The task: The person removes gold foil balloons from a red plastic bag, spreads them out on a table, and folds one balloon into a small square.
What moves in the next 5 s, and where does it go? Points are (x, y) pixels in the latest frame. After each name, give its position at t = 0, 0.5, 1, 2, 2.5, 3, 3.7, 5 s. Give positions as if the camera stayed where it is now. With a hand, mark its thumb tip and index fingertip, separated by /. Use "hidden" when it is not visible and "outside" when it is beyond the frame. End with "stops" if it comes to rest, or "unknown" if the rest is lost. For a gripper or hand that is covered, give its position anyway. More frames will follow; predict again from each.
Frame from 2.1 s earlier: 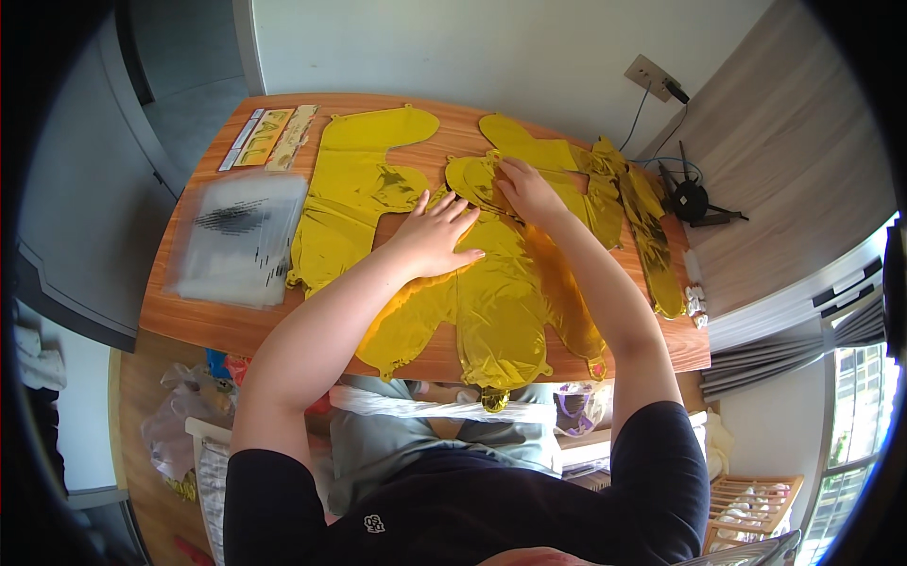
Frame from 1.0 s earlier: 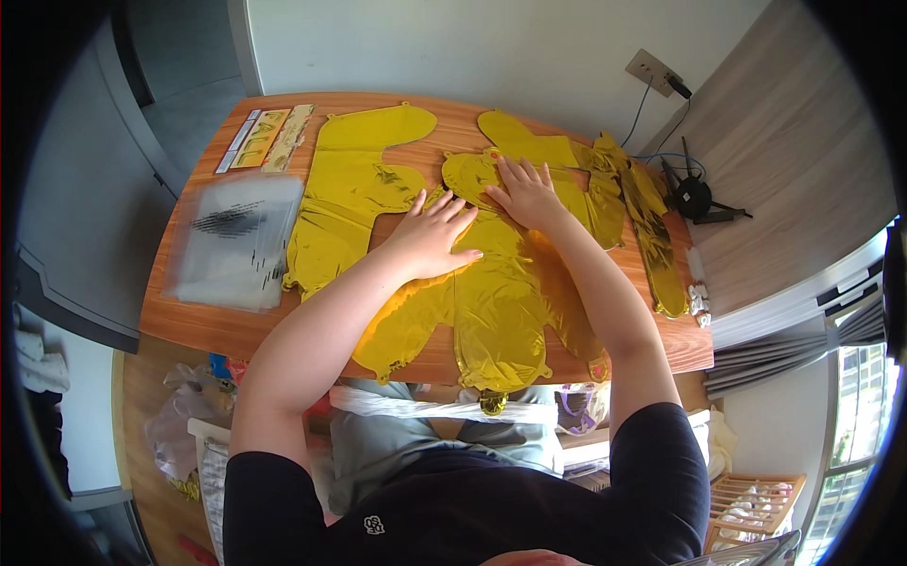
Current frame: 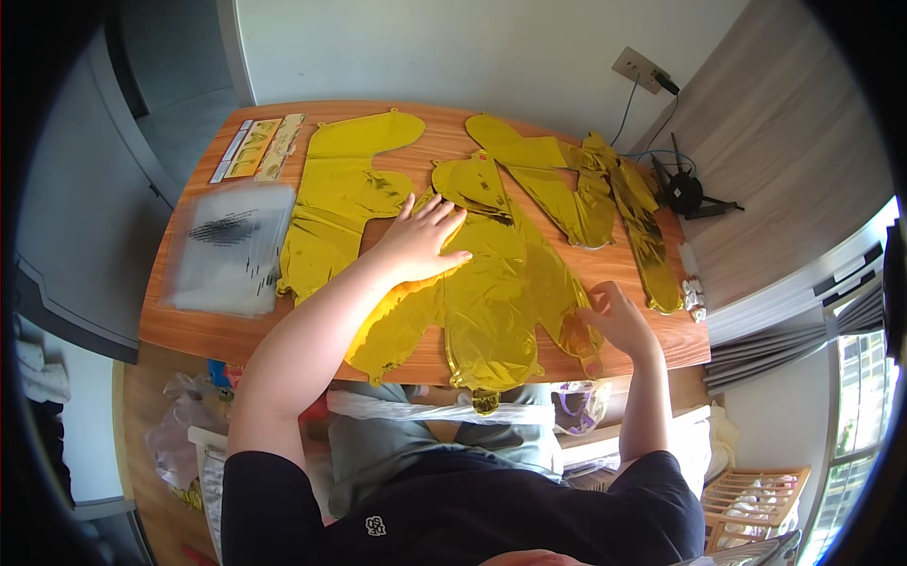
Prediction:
gold foil letter balloon: (483, 272) (485, 272) (484, 272) (475, 278) (475, 275) (471, 272) (445, 263) (451, 267)
right hand: (578, 311)/(594, 298) (583, 289)/(574, 292) (524, 242)/(529, 216) (493, 267)/(506, 223) (486, 271)/(504, 221) unknown

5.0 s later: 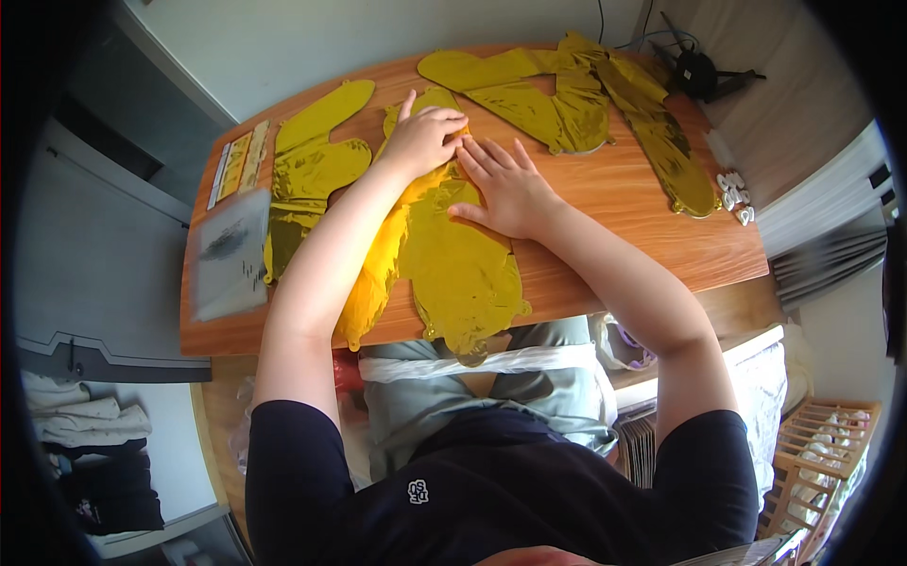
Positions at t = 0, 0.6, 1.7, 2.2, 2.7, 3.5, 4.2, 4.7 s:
gold foil letter balloon: (445, 215) (443, 223) (442, 226) (429, 230) (438, 229) (453, 228) (458, 225) (462, 224)
left hand: (459, 136)/(464, 121) (469, 140)/(465, 127) (420, 184)/(420, 162) (352, 282)/(330, 264) (348, 255)/(290, 205) (430, 227)/(413, 175) (428, 225)/(426, 180) (428, 219)/(427, 174)
right hand: (451, 212)/(464, 145) (447, 227)/(461, 154) (454, 234)/(461, 159) (455, 234)/(460, 159) (454, 232)/(460, 159) (466, 216)/(459, 154) (480, 208)/(477, 168) (484, 201)/(477, 174)

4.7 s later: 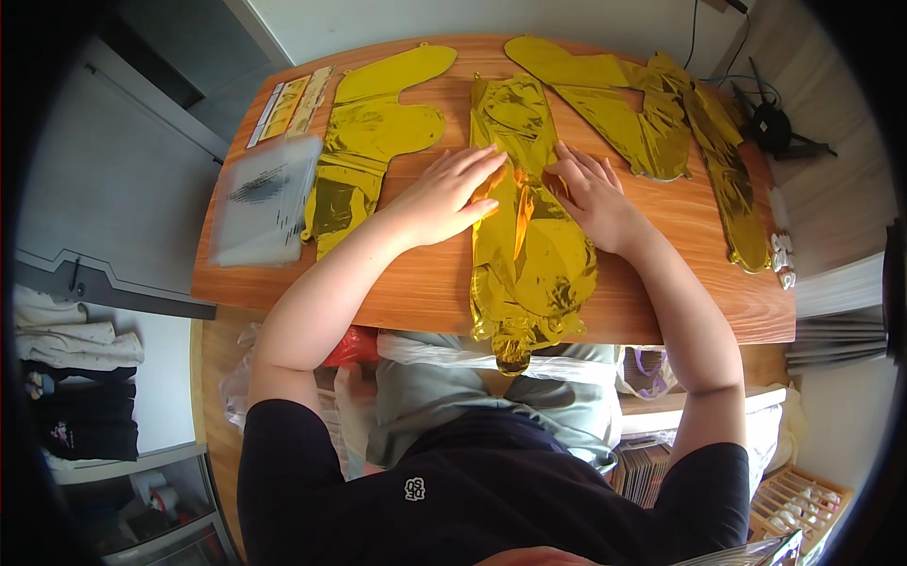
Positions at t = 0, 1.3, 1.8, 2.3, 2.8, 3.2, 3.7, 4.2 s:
gold foil letter balloon: (526, 216) (519, 208) (519, 208) (522, 205) (515, 203) stops
left hand: (493, 204)/(500, 156) (494, 202)/(502, 150) (494, 204)/(498, 149) (488, 196)/(492, 146) (480, 93)/(453, 95) (478, 90)/(479, 91) (467, 155)/(466, 129) (468, 153)/(463, 114)
right hand: (554, 199)/(551, 168) (514, 268)/(480, 254) (506, 272)/(478, 261) (500, 277)/(474, 264) stops

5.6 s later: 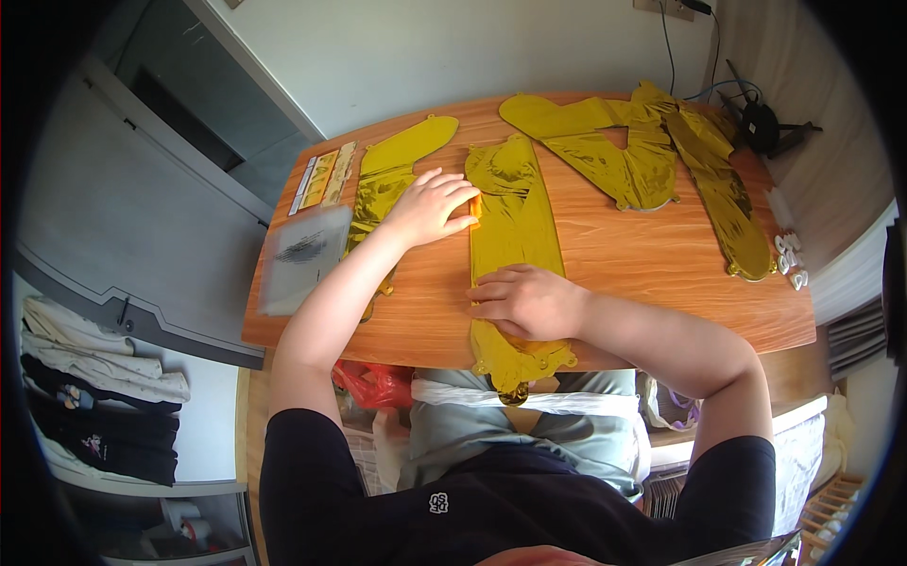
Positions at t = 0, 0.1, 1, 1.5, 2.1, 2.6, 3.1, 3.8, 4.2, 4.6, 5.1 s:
left hand: (472, 221)/(475, 190) (472, 222)/(473, 188) (506, 256)/(531, 214) (508, 270)/(530, 227) (529, 307)/(538, 222) (531, 310)/(537, 222) unknown
right hand: (500, 323)/(475, 310) (499, 323)/(475, 311) (497, 324)/(475, 310) (504, 325)/(481, 312) (571, 309)/(599, 301) (580, 297)/(585, 281) (581, 297)/(550, 278) (544, 316)/(524, 289) (543, 325)/(529, 302) (548, 322)/(536, 303) (546, 346)/(538, 261)

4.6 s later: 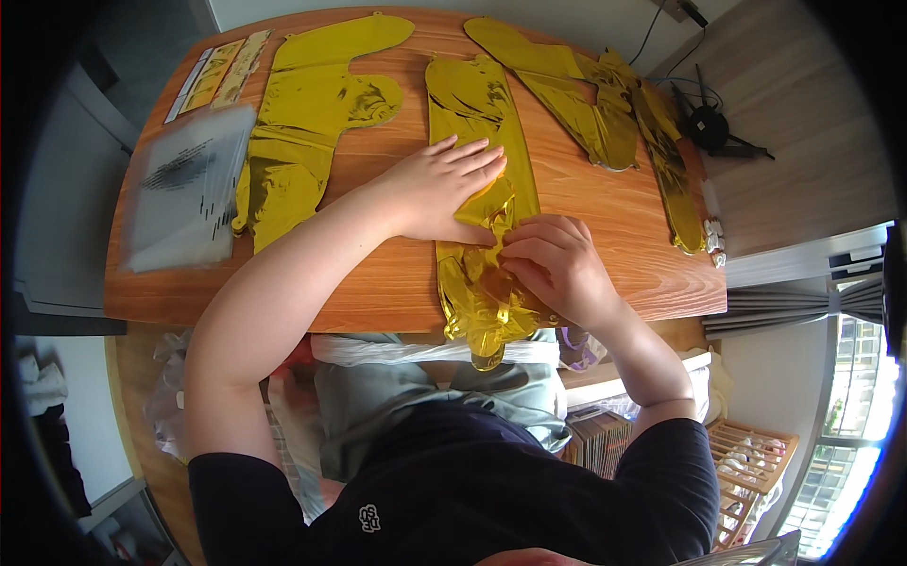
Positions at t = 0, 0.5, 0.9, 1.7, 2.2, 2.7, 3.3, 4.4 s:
gold foil letter balloon: (486, 201) (485, 200) (486, 202) (483, 209) (484, 235) (480, 250) (480, 244) (482, 255)
right hand: (514, 271)/(504, 249) (507, 297)/(508, 201) (546, 247)/(535, 198) (560, 254)/(540, 226) (539, 336)/(536, 267) (532, 325)/(518, 279) (528, 318)/(499, 288) (534, 330)/(523, 295)

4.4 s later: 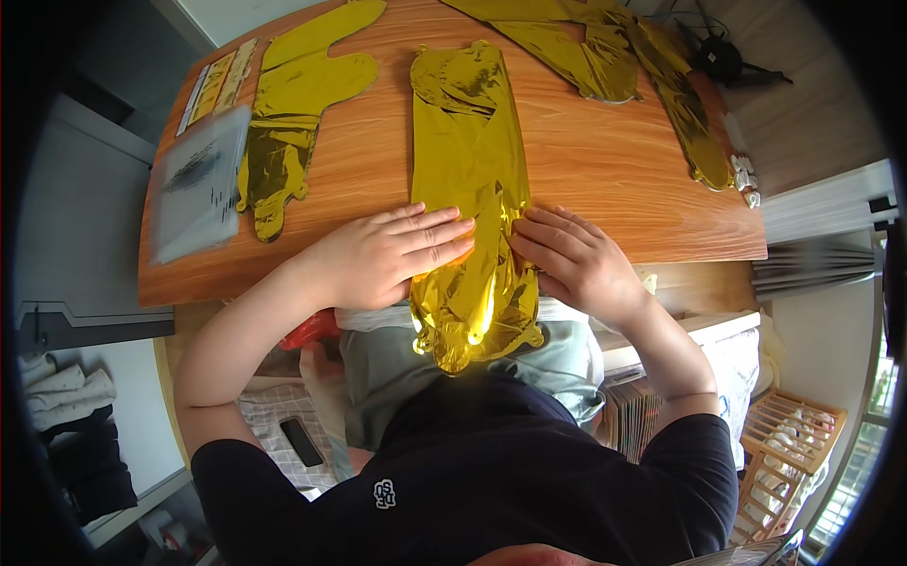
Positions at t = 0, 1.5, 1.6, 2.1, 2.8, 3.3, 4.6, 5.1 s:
gold foil letter balloon: (472, 201) (469, 185) (471, 162) (460, 148) (464, 146) stops
left hand: (403, 269)/(468, 240) (425, 257)/(448, 235) (424, 240)/(411, 268) (420, 233)/(379, 142) (424, 232)/(396, 157) (465, 298)/(448, 240) (465, 287)/(431, 230) (400, 273)/(401, 229)
right hand: (539, 277)/(518, 237) (527, 251)/(503, 213) (524, 229)/(512, 206) (512, 213)/(516, 174) (514, 207)/(521, 157) (517, 207)/(525, 154) (462, 245)/(419, 203) (464, 239)/(426, 193)

